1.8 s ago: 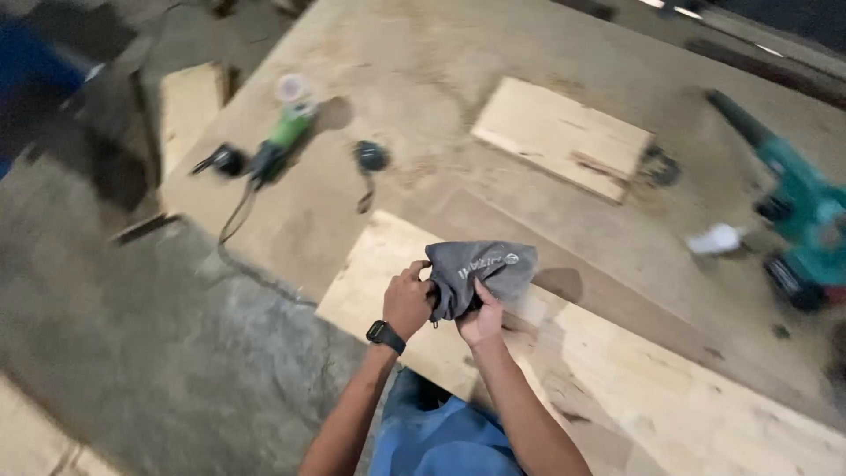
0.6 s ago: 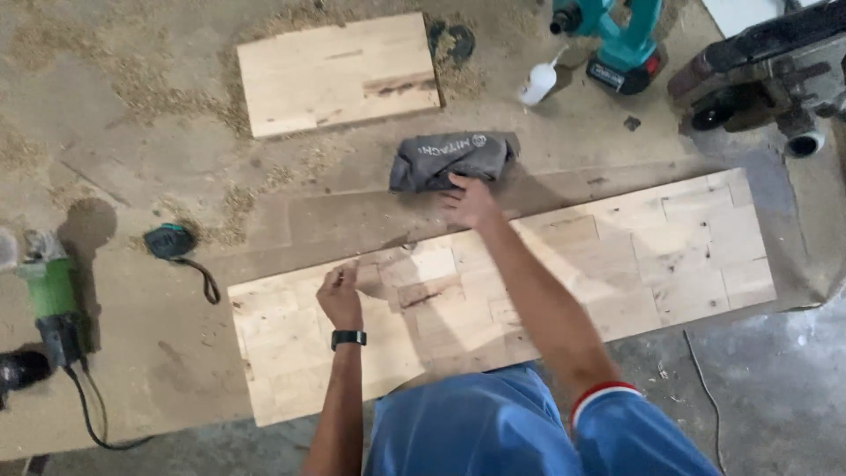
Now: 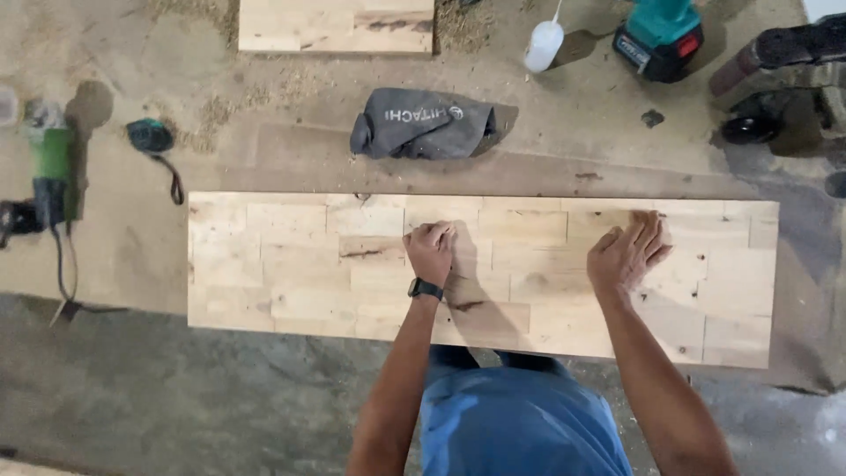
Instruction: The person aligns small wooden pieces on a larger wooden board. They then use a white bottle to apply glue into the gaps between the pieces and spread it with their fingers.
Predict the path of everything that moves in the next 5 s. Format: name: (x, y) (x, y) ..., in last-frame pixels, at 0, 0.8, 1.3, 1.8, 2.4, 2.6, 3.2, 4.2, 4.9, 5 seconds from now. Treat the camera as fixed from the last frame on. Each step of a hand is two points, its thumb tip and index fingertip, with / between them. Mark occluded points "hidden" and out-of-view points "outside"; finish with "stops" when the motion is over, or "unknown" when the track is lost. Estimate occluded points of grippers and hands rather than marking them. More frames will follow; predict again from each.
left hand: (450, 226)/(451, 228) (452, 248)/(464, 237) (453, 238)/(452, 227) (454, 245)/(455, 238) (445, 237)/(446, 232) (454, 239)/(454, 231) (444, 257)/(453, 244) (452, 272)/(444, 266) (453, 272)/(450, 254) (452, 277)/(443, 254)

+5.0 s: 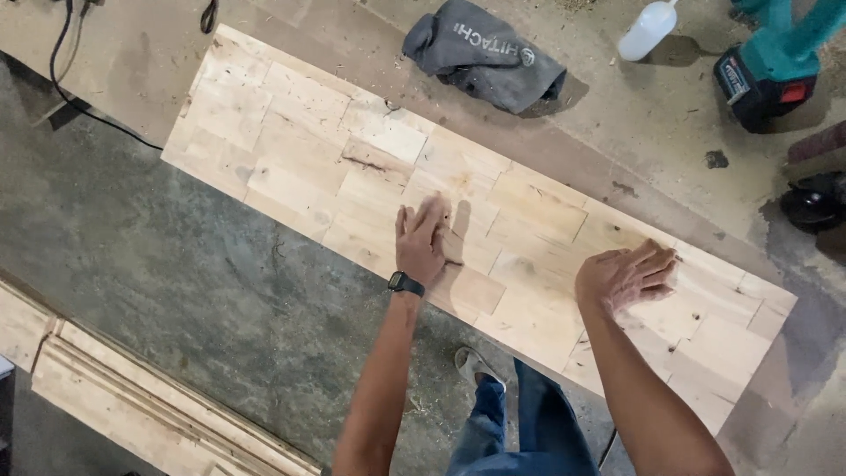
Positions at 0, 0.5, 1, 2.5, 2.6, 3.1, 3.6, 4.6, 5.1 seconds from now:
left hand: (439, 228)/(440, 199) (443, 237)/(416, 210) (469, 240)/(437, 211) (470, 244)/(434, 209) (470, 246)/(439, 210) (443, 209)/(451, 182) (409, 282)/(428, 260) (353, 197)/(320, 180) (384, 174)/(362, 137)
right hand: (624, 254)/(646, 244) (622, 253)/(645, 244) (623, 252)/(646, 242) (622, 253)/(646, 243) (622, 253)/(646, 242) (625, 252)/(647, 240) (624, 251)/(647, 240) (619, 246)/(644, 237) (536, 163)/(563, 151)

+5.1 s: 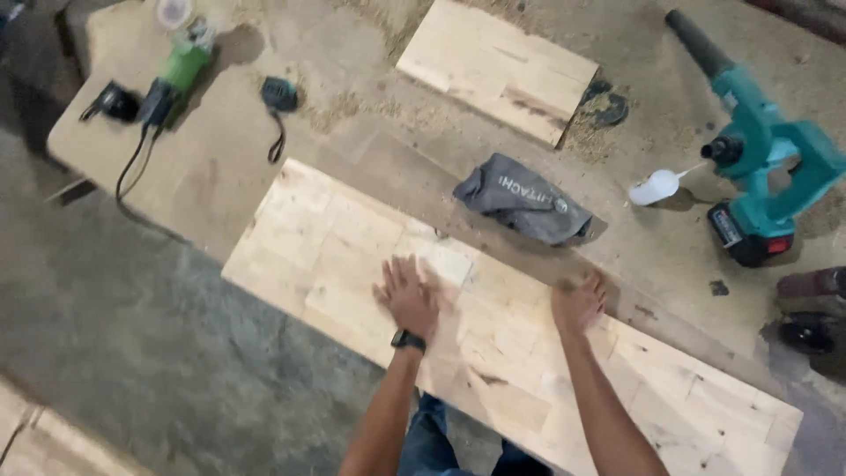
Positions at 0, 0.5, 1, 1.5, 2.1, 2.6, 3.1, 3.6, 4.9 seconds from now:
grey Hitachi dust bag: (524, 200) (519, 196) (606, 69) (606, 61) (514, 122) (463, 161) stops
left hand: (428, 288)/(411, 256) (409, 244)/(389, 222) (408, 249)/(386, 225) (409, 246)/(389, 224) (408, 250)/(386, 225) (407, 246)/(385, 220) (408, 245)/(386, 220) (406, 240)/(382, 215) (412, 312)/(387, 289)
right hand: (562, 281)/(585, 271) (504, 214)/(517, 160) (584, 78)/(594, 31) (587, 67)/(588, 24) (500, 133)/(528, 112) (516, 104)/(503, 95) (542, 103)/(544, 102) (488, 343)/(492, 346) (474, 389)/(475, 370)

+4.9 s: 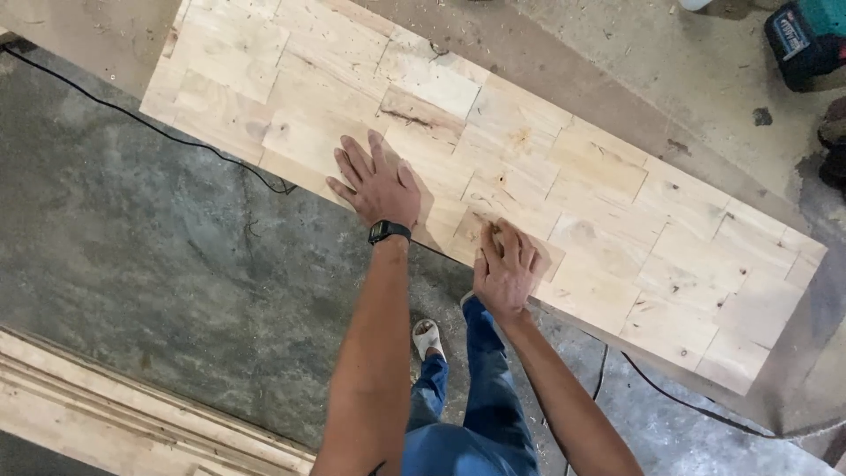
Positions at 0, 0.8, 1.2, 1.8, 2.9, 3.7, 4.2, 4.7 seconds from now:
right hand: (484, 247)/(483, 228) (449, 255)/(464, 223) (423, 279)/(424, 234) (496, 207)/(501, 167) (511, 200)/(504, 166) (523, 206)/(497, 192) (520, 206)/(496, 186) (520, 196)/(501, 173)

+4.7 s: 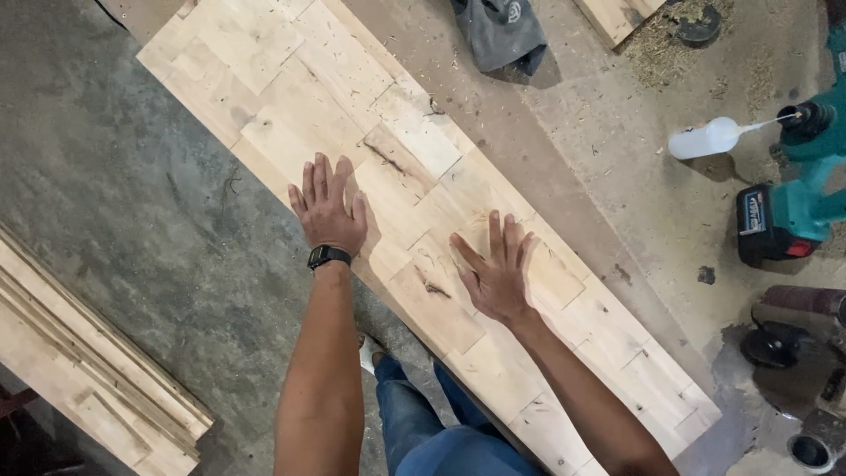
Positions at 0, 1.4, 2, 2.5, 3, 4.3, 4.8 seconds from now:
white glue bottle: (703, 139) (703, 139) (703, 139) (711, 137) (596, 317) (580, 321) (583, 323)
left hand: (360, 196)/(344, 162) (360, 195)/(344, 160) (359, 196)/(343, 160) (357, 196)/(337, 160) (383, 192)/(370, 175) (465, 208)/(458, 205) (473, 209)/(463, 209)
right hand: (461, 266)/(451, 239) (453, 271)/(447, 242) (637, 187)/(701, 193) (681, 131)/(743, 132) (560, 302)/(599, 301) (550, 312)/(587, 302) (551, 312)/(590, 305)

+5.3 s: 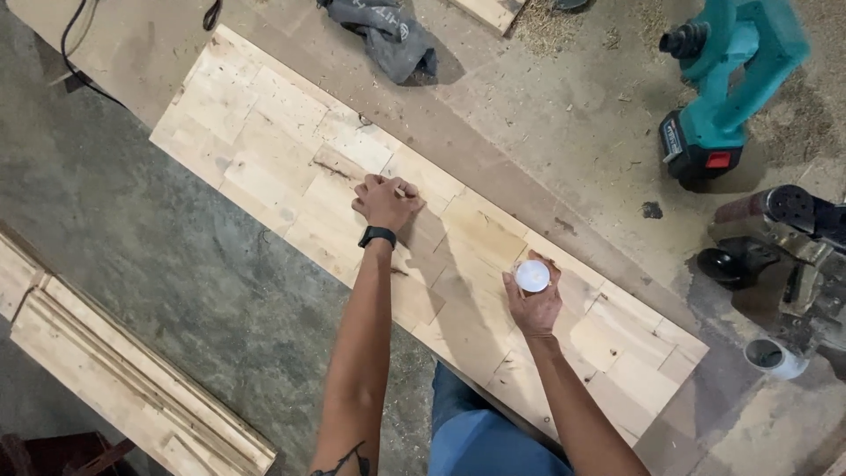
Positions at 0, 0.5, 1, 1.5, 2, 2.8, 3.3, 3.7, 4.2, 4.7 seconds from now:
white glue bottle: (531, 276) (532, 275) (532, 278) (491, 263) (483, 245) (475, 225) (479, 220) (474, 218) (472, 217) (475, 274)
left hand: (414, 201)/(407, 197) (420, 195)/(406, 195) (376, 185)/(380, 184) (334, 241)/(320, 254) (333, 242)/(315, 252) (329, 243)/(313, 252) (328, 241)/(314, 253) (330, 241)/(315, 252) (330, 241)/(315, 252) (323, 243)/(309, 254)
right hand: (504, 273)/(537, 260) (505, 272)/(537, 258) (504, 273)/(537, 258) (485, 266)/(514, 244) (489, 244)/(505, 235) (486, 220)/(498, 227) (490, 218)/(506, 224) (485, 214)/(504, 225) (480, 211)/(504, 217) (493, 276)/(501, 255)

